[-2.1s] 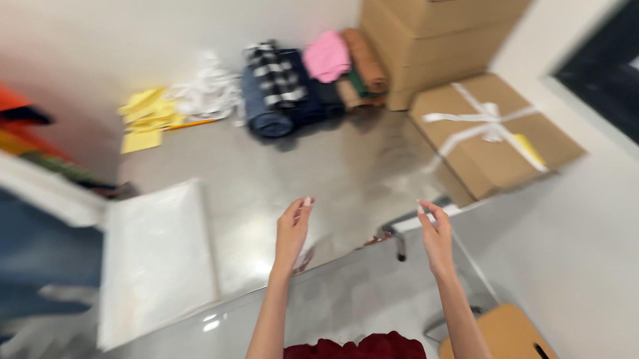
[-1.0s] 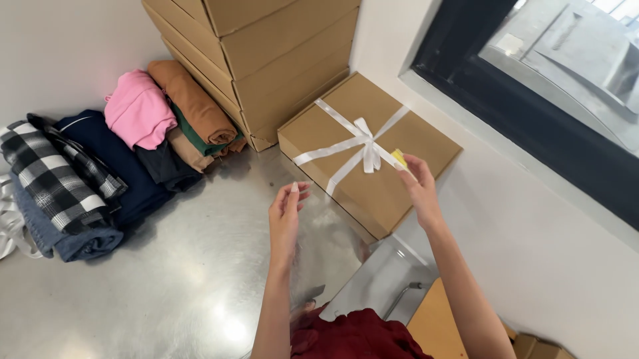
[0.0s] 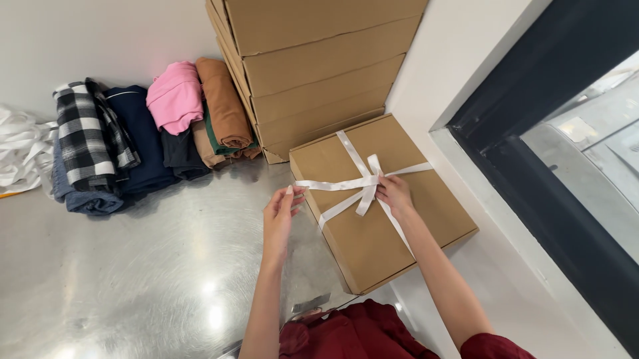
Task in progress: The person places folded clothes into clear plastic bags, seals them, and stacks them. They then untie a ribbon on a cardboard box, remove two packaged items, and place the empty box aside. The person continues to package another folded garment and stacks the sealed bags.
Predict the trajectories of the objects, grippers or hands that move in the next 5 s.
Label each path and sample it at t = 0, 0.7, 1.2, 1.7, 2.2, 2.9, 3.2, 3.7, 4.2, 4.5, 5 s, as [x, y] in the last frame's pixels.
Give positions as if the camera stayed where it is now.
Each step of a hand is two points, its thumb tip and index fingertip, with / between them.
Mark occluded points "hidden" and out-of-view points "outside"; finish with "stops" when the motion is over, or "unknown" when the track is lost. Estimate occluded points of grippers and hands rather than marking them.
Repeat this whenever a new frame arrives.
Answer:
brown cardboard mailer box: [379, 202] [327, 235] [181, 298] [114, 305] [125, 282] [125, 282] [125, 282] [125, 282] [125, 282] [125, 282] [107, 292]
white ribbon: [370, 182] [312, 209] [168, 272] [116, 293] [117, 297] [117, 297] [117, 297] [117, 297] [117, 297] [117, 297] [122, 280]
yellow paper note: hidden hidden [227, 254] [134, 265] [118, 253] outside outside outside outside outside hidden
left hand: [290, 188]/[302, 188] [239, 225]/[251, 222] [75, 327]/[97, 313] [24, 333]/[39, 326] [17, 327]/[32, 324] outside outside outside outside outside outside
right hand: [377, 175]/[378, 179] [315, 198]/[317, 201] [150, 273]/[155, 273] [75, 298]/[79, 290] [142, 251]/[134, 248] outside outside [3, 235]/[28, 237] [1, 233]/[21, 238] outside/[15, 239] [40, 240]/[43, 229]

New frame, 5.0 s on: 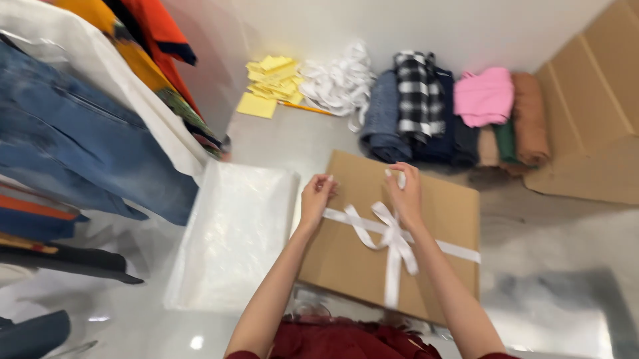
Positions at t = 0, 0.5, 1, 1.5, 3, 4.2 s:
brown cardboard mailer box: [391, 237] [391, 247] [401, 251] [413, 257] stops
white ribbon: [392, 232] [387, 235] [391, 235] [392, 239] [412, 235] [395, 245]
left hand: [333, 177]/[334, 178] [380, 243]/[369, 231] [403, 267]/[387, 257] [373, 244]/[376, 259] [380, 243]/[379, 252] [416, 276]/[397, 262]
right hand: [390, 175]/[392, 167] [458, 267]/[461, 257] [459, 263]/[461, 252] [437, 269]/[434, 258] [438, 269]/[441, 262] [416, 240]/[398, 235]

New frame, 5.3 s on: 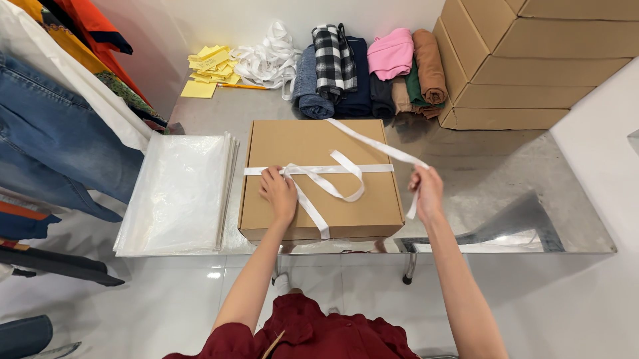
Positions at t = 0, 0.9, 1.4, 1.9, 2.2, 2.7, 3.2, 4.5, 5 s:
brown cardboard mailer box: [319, 177] [319, 177] [328, 168] [326, 173] [325, 178] [323, 202] [320, 211] [324, 230] [324, 230]
white ribbon: [329, 172] [326, 170] [332, 147] [330, 199] [329, 209] [329, 232] [324, 235] [344, 264] [326, 263]
left hand: [286, 183]/[281, 172] [298, 168]/[293, 172] [294, 153]/[292, 151] [268, 201]/[267, 202] [265, 212]/[260, 214] [265, 235]/[265, 232] [250, 245]/[257, 231] [354, 266]/[355, 268] [336, 276]/[336, 276]
right hand: [416, 165]/[417, 171] [365, 167]/[371, 168] [377, 141]/[384, 150] [394, 192]/[405, 203] [402, 201]/[406, 206] [407, 236]/[410, 236] [398, 252]/[411, 238] [351, 295]/[349, 298] [365, 270]/[361, 266]

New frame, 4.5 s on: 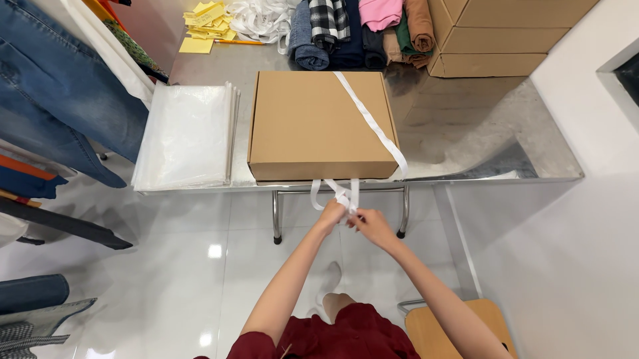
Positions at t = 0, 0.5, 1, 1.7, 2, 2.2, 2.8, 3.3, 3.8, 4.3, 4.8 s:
white ribbon: [342, 196] [327, 195] [334, 209] [317, 209] [327, 233] [324, 229] [336, 199] [325, 231] [337, 203] [334, 246] [330, 206]
left hand: [352, 198]/[353, 204] [336, 204]/[336, 207] [342, 225]/[339, 236] [311, 190]/[313, 195] [334, 222]/[333, 224] [329, 217]/[327, 221] [332, 182]/[336, 185] [344, 221]/[336, 229] [342, 179]/[344, 191] [358, 226]/[352, 241] [342, 187]/[339, 188]
right hand: [350, 218]/[348, 222] [362, 195]/[358, 193] [336, 186]/[335, 188] [328, 228]/[323, 234] [342, 191]/[335, 198] [334, 181]/[331, 181] [343, 227]/[339, 228] [336, 183]/[336, 182] [340, 235]/[339, 234] [342, 181]/[340, 182] [335, 235]/[333, 232]

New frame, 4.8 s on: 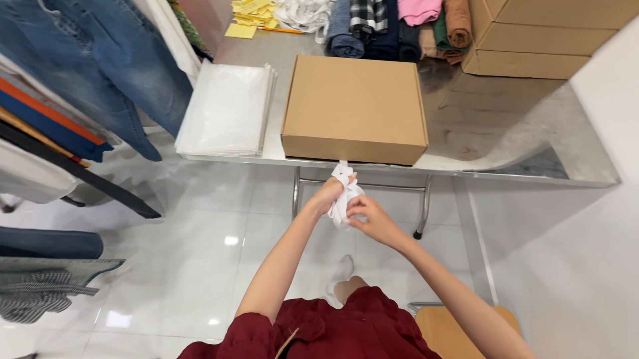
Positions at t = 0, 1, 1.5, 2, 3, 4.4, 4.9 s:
brown cardboard mailer box: [354, 108] [354, 108] [354, 108] [354, 108] [354, 108] [358, 107] [368, 101]
white ribbon: [344, 194] [315, 184] [303, 130] [295, 47] [314, 6] [320, 0] [320, 0]
left hand: [358, 177]/[356, 180] [306, 153]/[309, 160] [309, 110]/[312, 120] [309, 31]/[303, 44] [320, 4]/[313, 3] [299, 93]/[289, 94] [315, 104]/[306, 116]
right hand: [347, 222]/[345, 219] [347, 215]/[347, 205] [329, 97]/[311, 108] [308, 29]/[304, 38] [349, 19]/[344, 26] [431, 111]/[441, 115] [440, 117]/[438, 132]

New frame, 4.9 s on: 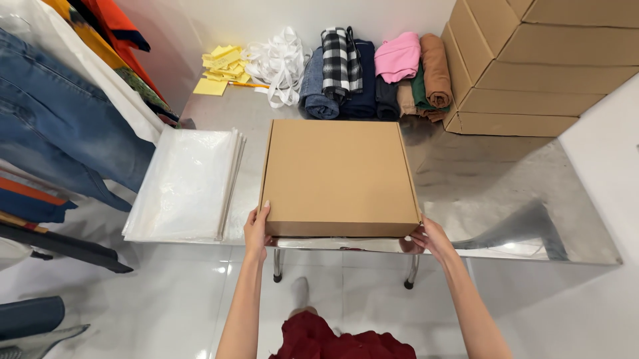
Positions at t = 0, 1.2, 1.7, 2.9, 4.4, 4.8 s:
brown cardboard mailer box: [339, 177] [350, 187] [350, 152] stops
pink garment in clear plastic bag: hidden hidden [335, 172] [335, 172] [329, 186] [331, 188]
left hand: [271, 200]/[264, 205] [259, 195]/[265, 195] [272, 109]/[270, 112] [273, 83]/[277, 86] [290, 197]/[287, 198] [300, 201]/[288, 197]
right hand: [417, 208]/[418, 217] [456, 191]/[441, 193] [448, 118]/[438, 125] [435, 94]/[428, 103] [348, 212]/[343, 177] [332, 207]/[338, 168]

